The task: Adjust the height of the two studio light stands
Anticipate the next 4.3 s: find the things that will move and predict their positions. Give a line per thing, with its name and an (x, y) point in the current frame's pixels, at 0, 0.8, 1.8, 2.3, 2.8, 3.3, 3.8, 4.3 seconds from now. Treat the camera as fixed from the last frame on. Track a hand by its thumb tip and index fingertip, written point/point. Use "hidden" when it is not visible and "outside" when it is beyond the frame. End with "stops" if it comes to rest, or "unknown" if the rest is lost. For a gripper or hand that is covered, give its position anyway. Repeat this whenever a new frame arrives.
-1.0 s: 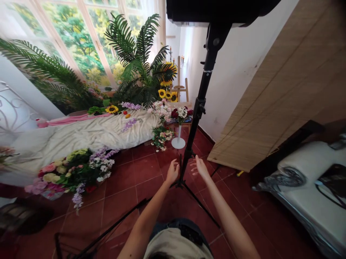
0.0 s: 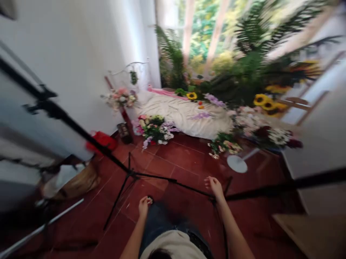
light stand with black dome lamp: (55, 110) (55, 110) (67, 120) (68, 120) (67, 120) (58, 118) (66, 125) (80, 139)
left hand: (145, 200)/(145, 200) (88, 167)/(84, 165) (75, 149)/(86, 153) (78, 149)/(87, 154) (78, 149)/(88, 153) (78, 149)/(88, 153) (93, 155)/(91, 154) (95, 158)/(93, 157)
right hand: (210, 174)/(210, 178) (98, 157)/(101, 160) (89, 151)/(94, 154) (89, 150)/(97, 153) (89, 149)/(88, 147) (4, 127)/(16, 122) (30, 135)/(34, 131) (65, 152)/(66, 148)

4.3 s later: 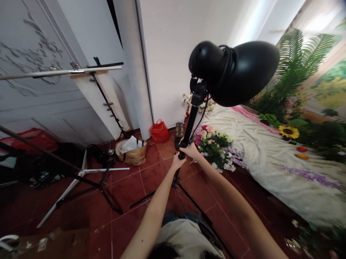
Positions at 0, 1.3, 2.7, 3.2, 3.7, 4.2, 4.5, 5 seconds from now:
light stand with black dome lamp: (187, 135) (186, 148) (205, 160) hidden hidden hidden hidden hidden
right hand: (180, 147)/(181, 143) (191, 151)/(189, 150) (198, 168)/(197, 167) (324, 258)/(308, 249) unknown

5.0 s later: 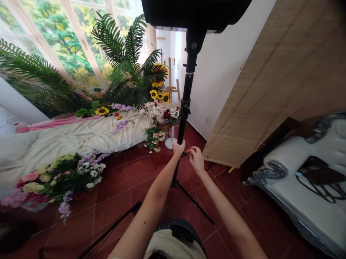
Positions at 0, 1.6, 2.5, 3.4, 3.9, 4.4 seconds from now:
light stand with black ZHEYU studio light: (185, 110) (182, 134) (182, 134) (182, 137) (183, 144) (183, 144)
right hand: (191, 154)/(187, 152) (179, 150)/(182, 141) (186, 154)/(189, 150) (186, 156)/(186, 150) (187, 159)/(188, 152) (150, 170)/(152, 167)

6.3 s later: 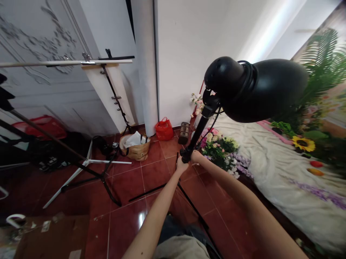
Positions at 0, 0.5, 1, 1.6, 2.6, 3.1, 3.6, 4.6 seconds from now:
light stand with black dome lamp: (191, 144) (194, 147) (196, 148) (193, 148) (203, 125) (209, 117) (206, 115) (205, 115)

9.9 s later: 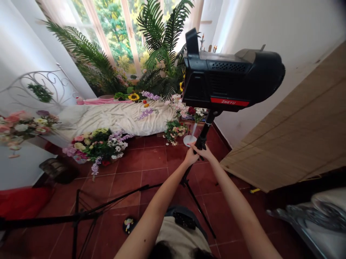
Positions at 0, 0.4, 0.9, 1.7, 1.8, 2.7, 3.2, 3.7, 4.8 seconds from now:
light stand with black ZHEYU studio light: (203, 135) (210, 119) (224, 83) (223, 85) stops
left hand: (202, 152)/(201, 145) (204, 148)/(202, 144) (205, 144)/(201, 148) (203, 144)/(200, 148) (203, 144)/(200, 149) (204, 144)/(201, 148) (206, 145)/(201, 149) (206, 145)/(202, 148) (189, 164)/(190, 162)
right hand: (190, 145)/(192, 146) (195, 127)/(199, 133) (212, 89)/(205, 97) (201, 158)/(202, 163) (203, 156)/(201, 163) (205, 157)/(202, 162) (201, 158)/(203, 161) (201, 158)/(203, 160) (202, 155)/(200, 162)

